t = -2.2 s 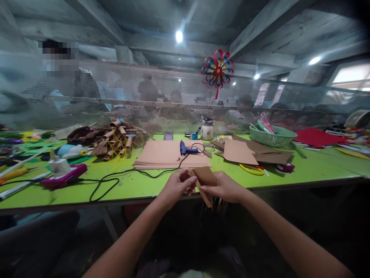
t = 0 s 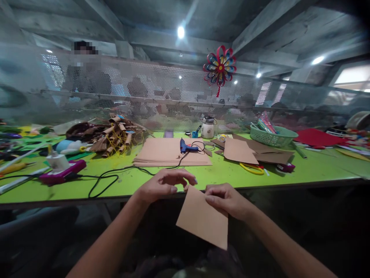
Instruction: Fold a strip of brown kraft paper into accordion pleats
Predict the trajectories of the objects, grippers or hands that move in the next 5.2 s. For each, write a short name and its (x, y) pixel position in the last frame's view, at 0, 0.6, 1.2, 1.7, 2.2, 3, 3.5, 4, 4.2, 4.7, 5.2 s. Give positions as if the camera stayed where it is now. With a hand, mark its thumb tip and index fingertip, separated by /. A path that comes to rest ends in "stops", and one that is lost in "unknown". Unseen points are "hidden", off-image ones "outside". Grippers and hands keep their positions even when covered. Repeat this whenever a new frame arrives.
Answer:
pleated brown kraft paper strip: (202, 216) (194, 196) (196, 197) (196, 195) (196, 195) (195, 192) (194, 192) (194, 193) (194, 196) (194, 195) (196, 190)
left hand: (183, 189)/(196, 180) (190, 186)/(192, 186) (192, 186)/(193, 186) (192, 185)/(191, 189) (190, 186)/(191, 190) (189, 183)/(188, 189) (179, 189)/(192, 188) unknown
right hand: (207, 199)/(209, 207) (197, 186)/(196, 188) (201, 187)/(199, 186) (201, 186)/(203, 190) (208, 188)/(207, 192) (207, 187)/(204, 189) (210, 187)/(205, 191) (208, 189)/(202, 188) (205, 190)/(201, 189) (204, 191)/(198, 188) (205, 180)/(201, 176)

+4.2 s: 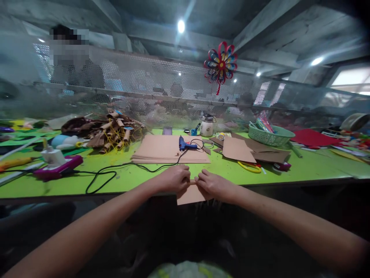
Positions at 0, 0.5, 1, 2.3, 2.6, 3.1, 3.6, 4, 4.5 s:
pleated brown kraft paper strip: (191, 193) (192, 192) (194, 187) (197, 186) (202, 192) (198, 191) (201, 191) (198, 188) (193, 186)
left hand: (187, 180)/(186, 184) (188, 182)/(184, 186) (183, 178)/(185, 179) (199, 176)/(200, 180) (201, 183)/(202, 190) (204, 185)/(208, 190) (193, 177)/(193, 173) (190, 179)/(188, 179) (188, 178)/(183, 181)
right hand: (203, 187)/(199, 186) (202, 188)/(195, 185) (203, 178)/(200, 173) (209, 167)/(200, 165) (211, 185)/(198, 180) (206, 173)/(201, 173) (191, 177)/(194, 181) (198, 182)/(195, 180) (199, 179)/(196, 181)

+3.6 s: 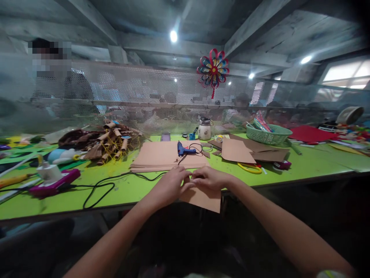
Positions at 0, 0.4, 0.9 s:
pleated brown kraft paper strip: (202, 197) (198, 194) (193, 193)
left hand: (192, 183)/(192, 178) (190, 185)/(188, 185) (188, 185)/(184, 188)
right hand: (191, 183)/(194, 187) (198, 188)/(195, 186) (199, 185)/(197, 187)

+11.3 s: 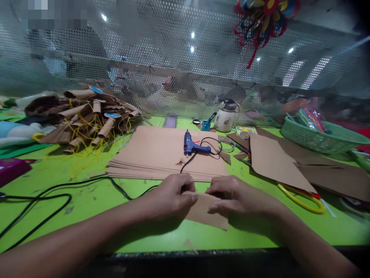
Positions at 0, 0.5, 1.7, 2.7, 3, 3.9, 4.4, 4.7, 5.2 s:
pleated brown kraft paper strip: (205, 210) (202, 211) (201, 212) (204, 213) (204, 214) (206, 210) (206, 212) (209, 207) (206, 181)
left hand: (197, 197)/(192, 198) (191, 200)/(190, 202) (195, 206)/(193, 208) (187, 218)/(199, 213) (196, 215)/(195, 215) (194, 210)/(193, 208) (198, 208)/(194, 209) (203, 205)/(194, 208) (202, 191)/(205, 190)
right hand: (209, 209)/(206, 202) (213, 203)/(214, 205) (210, 206)/(208, 208) (220, 219)/(206, 209) (225, 223)/(207, 214) (220, 211)/(214, 195) (219, 209)/(212, 204) (221, 194)/(211, 189) (230, 176)/(214, 182)

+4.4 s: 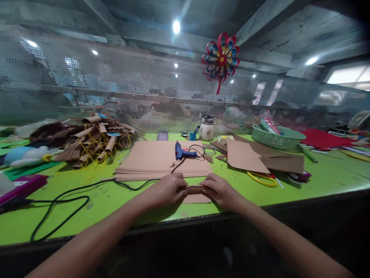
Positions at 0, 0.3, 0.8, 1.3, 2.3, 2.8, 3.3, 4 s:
pleated brown kraft paper strip: (195, 194) (197, 188) (192, 169) (194, 174) (197, 182) (191, 192) (192, 197) (191, 199)
left hand: (189, 190)/(187, 194) (192, 187)/(186, 193) (190, 174)/(193, 178) (190, 181)/(192, 184) (185, 176)/(189, 173) (190, 187)/(189, 188) (189, 193)/(187, 192) (189, 194)/(187, 196)
right hand: (204, 190)/(199, 188) (203, 177)/(196, 175) (206, 162)/(198, 170) (197, 175)/(190, 174) (198, 179)/(198, 182) (193, 190)/(195, 192) (195, 194)/(194, 194) (196, 195)/(199, 197)

